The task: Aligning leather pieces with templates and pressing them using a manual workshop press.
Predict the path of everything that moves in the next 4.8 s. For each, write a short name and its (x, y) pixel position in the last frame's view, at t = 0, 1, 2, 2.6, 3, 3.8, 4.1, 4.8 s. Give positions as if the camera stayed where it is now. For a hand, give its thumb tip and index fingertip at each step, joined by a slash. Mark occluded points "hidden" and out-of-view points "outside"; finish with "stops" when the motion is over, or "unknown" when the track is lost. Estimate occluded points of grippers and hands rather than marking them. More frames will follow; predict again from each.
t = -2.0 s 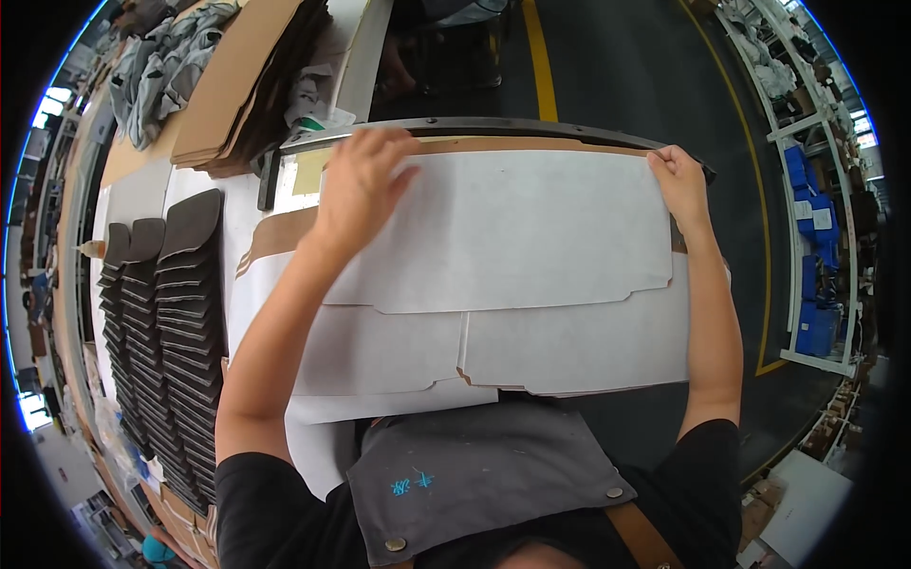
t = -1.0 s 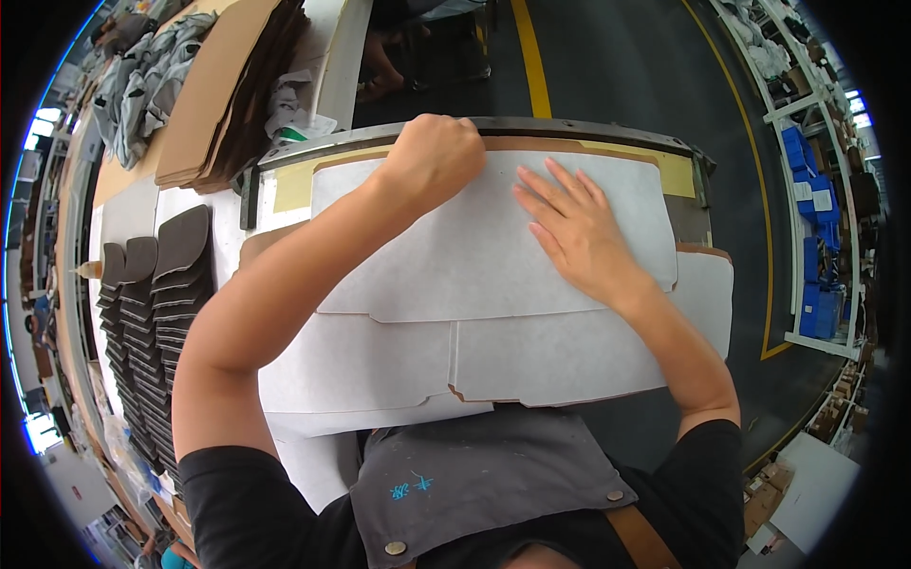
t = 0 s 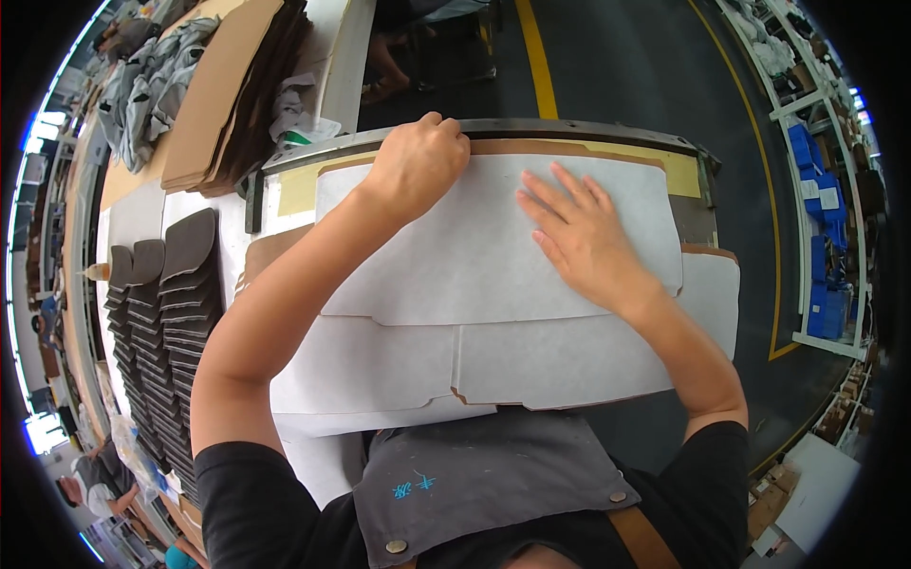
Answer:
left hand: (440, 158)/(447, 151) (441, 146)/(441, 144) (422, 158)/(419, 141) (428, 165)/(425, 148) (439, 164)/(448, 155) (443, 166)/(452, 159) (442, 164)/(447, 161) (450, 161)/(460, 154)
right hand: (537, 235)/(523, 199) (530, 227)/(520, 199) (514, 196)/(507, 169) (481, 160)/(479, 146) (469, 154)/(467, 152) (474, 151)/(477, 155) (471, 150)/(475, 150) (484, 150)/(489, 155)

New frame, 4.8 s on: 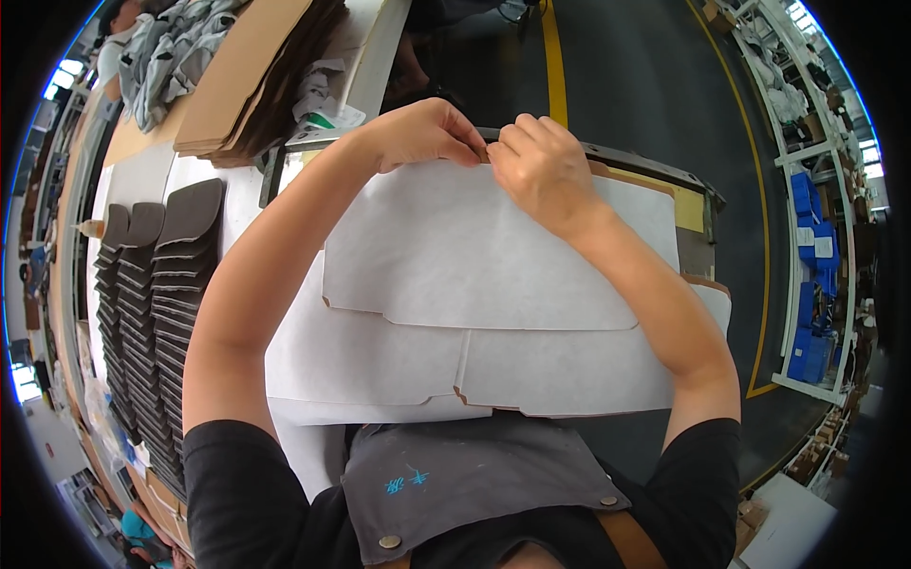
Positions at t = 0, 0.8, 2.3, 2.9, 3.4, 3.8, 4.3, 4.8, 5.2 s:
left hand: (472, 165)/(482, 161) (479, 169)/(487, 164) (483, 175)/(485, 170) (474, 178)/(474, 170) (479, 179)/(481, 174) (481, 192)/(483, 186) (450, 161)/(437, 170) (283, 124)/(280, 142) (414, 187)/(432, 138)
right hand: (507, 159)/(511, 165) (512, 146)/(518, 149) (538, 114)/(548, 123) (503, 163)/(501, 158) (504, 178)/(496, 172) (506, 183)/(502, 184) (511, 181)/(505, 181) (530, 153)/(520, 133) (577, 228)/(577, 187)

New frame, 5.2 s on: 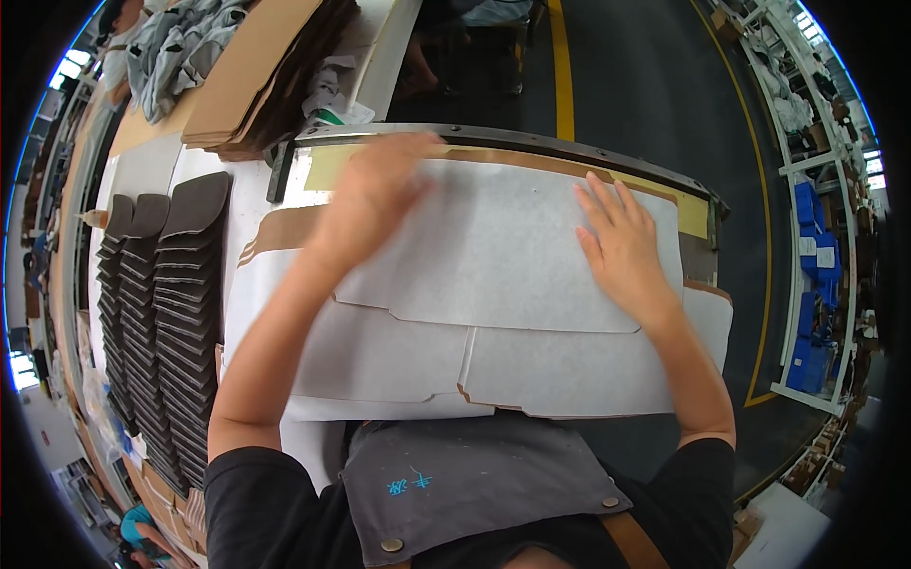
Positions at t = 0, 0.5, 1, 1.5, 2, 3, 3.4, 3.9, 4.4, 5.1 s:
left hand: (421, 186)/(441, 137) (494, 224)/(487, 169) (495, 224)/(487, 173) (490, 229)/(487, 175) (491, 236)/(481, 177) (464, 234)/(464, 177) unknown

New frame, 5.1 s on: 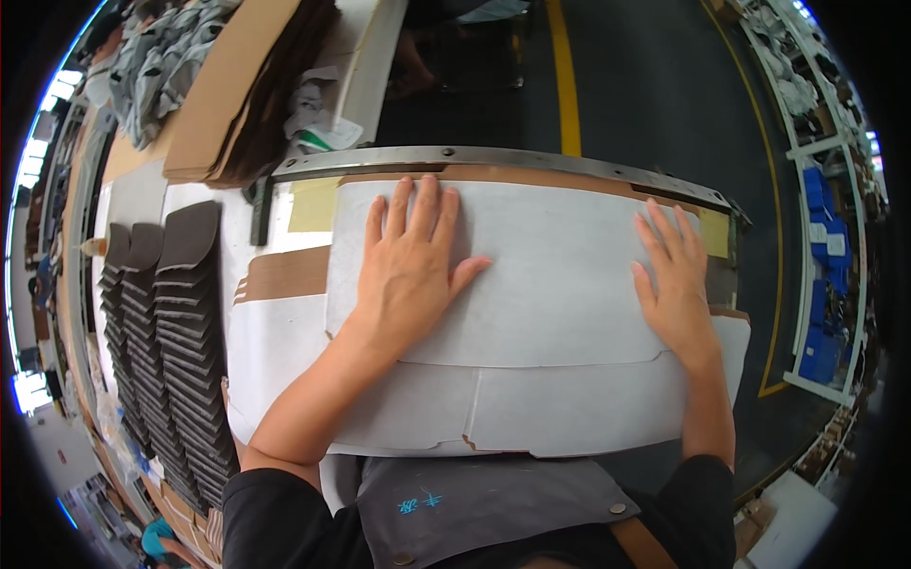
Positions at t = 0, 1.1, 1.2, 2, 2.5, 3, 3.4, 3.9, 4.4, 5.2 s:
left hand: (478, 258)/(447, 191) (484, 250)/(469, 190) (485, 250)/(470, 190) (480, 260)/(463, 197) (480, 261)/(463, 199) (489, 259)/(468, 196) (478, 261)/(450, 189) (477, 247)/(445, 181) (444, 211)/(449, 165) (429, 168)/(421, 180)
right hand: (639, 267)/(640, 220) (626, 256)/(628, 212) (626, 256)/(629, 212) (619, 258)/(624, 218) (620, 260)/(624, 220) (628, 258)/(629, 215) (623, 261)/(633, 212) (620, 232)/(624, 197) (616, 210)/(622, 188) (648, 196)/(648, 210)

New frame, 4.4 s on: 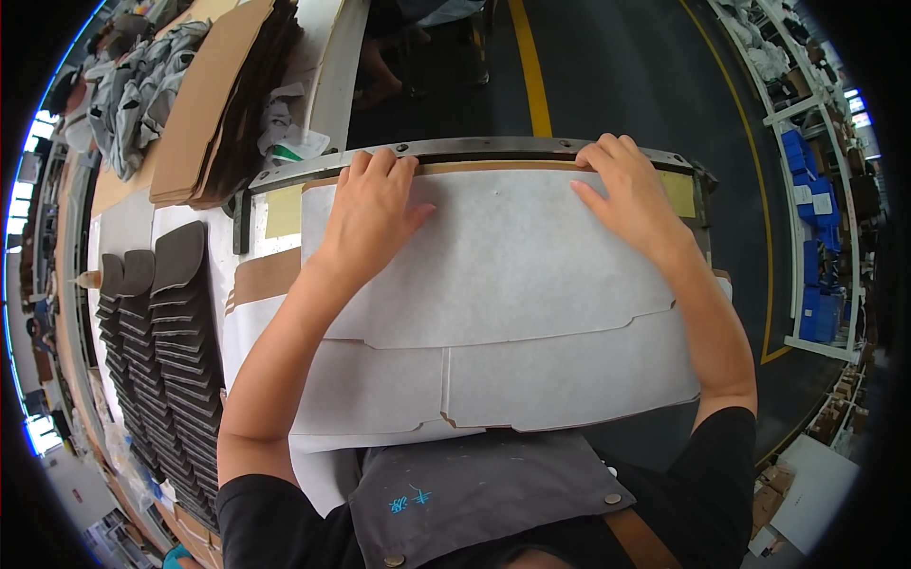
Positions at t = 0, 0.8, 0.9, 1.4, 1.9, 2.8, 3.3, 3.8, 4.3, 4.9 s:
brown leather panel with white backing: (487, 255) (498, 251) (500, 253) (487, 257) (482, 253) (490, 343) (477, 354) (567, 410) (402, 308) (390, 309)
left hand: (413, 205)/(412, 161) (392, 165)/(387, 178) (392, 163)/(387, 177) (383, 172)/(391, 171) (394, 181)/(396, 177) (327, 319)/(327, 310) (276, 269)/(272, 256) (378, 12)/(370, 17) (241, 390)/(301, 352) (303, 392)/(300, 370)
right hand: (579, 186)/(583, 164) (604, 166)/(608, 181) (609, 165)/(613, 180) (615, 164)/(612, 176) (623, 163)/(628, 181) (693, 410)/(700, 411) (695, 402)/(701, 396) (627, 561)/(631, 565) (297, 412)/(294, 396) (438, 100)/(451, 90)

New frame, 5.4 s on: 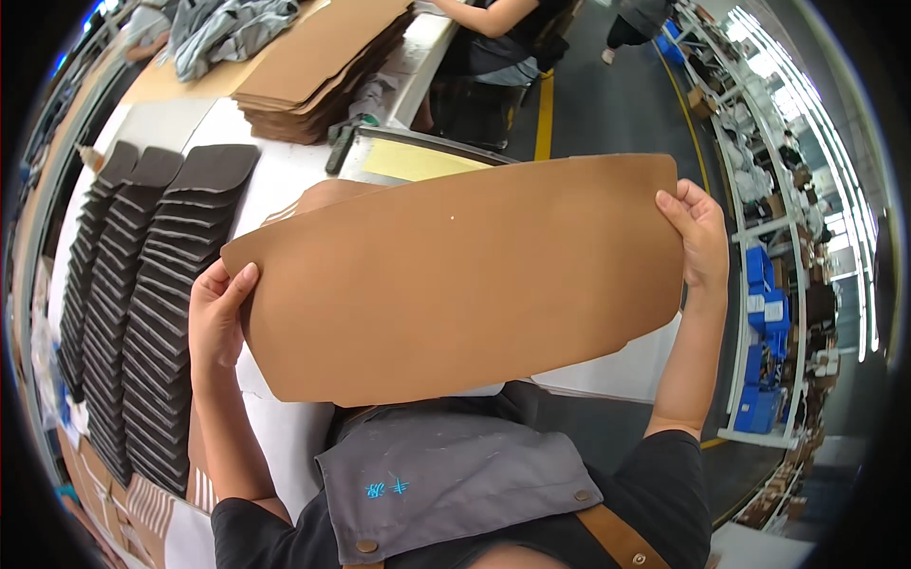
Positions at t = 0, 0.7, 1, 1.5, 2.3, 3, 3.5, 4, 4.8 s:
brown leather panel with white backing: (463, 277) (450, 333) (451, 334) (446, 335) (459, 326) (476, 324) (486, 330) (497, 331) (519, 307)
left hand: (250, 266)/(260, 253) (445, 320)/(455, 264) (390, 312)/(385, 253) (318, 279)/(322, 242) (294, 253)/(293, 248) (262, 257)/(263, 250) (378, 272)/(396, 245) (559, 301)/(568, 298) (410, 275)/(421, 252)
right hand: (656, 192)/(655, 196) (500, 320)/(498, 273) (530, 326)/(531, 275) (593, 311)/(589, 276) (597, 284)/(600, 282) (623, 301)/(629, 299) (634, 318)/(635, 314) (631, 319)/(635, 316) (652, 263)/(660, 242)

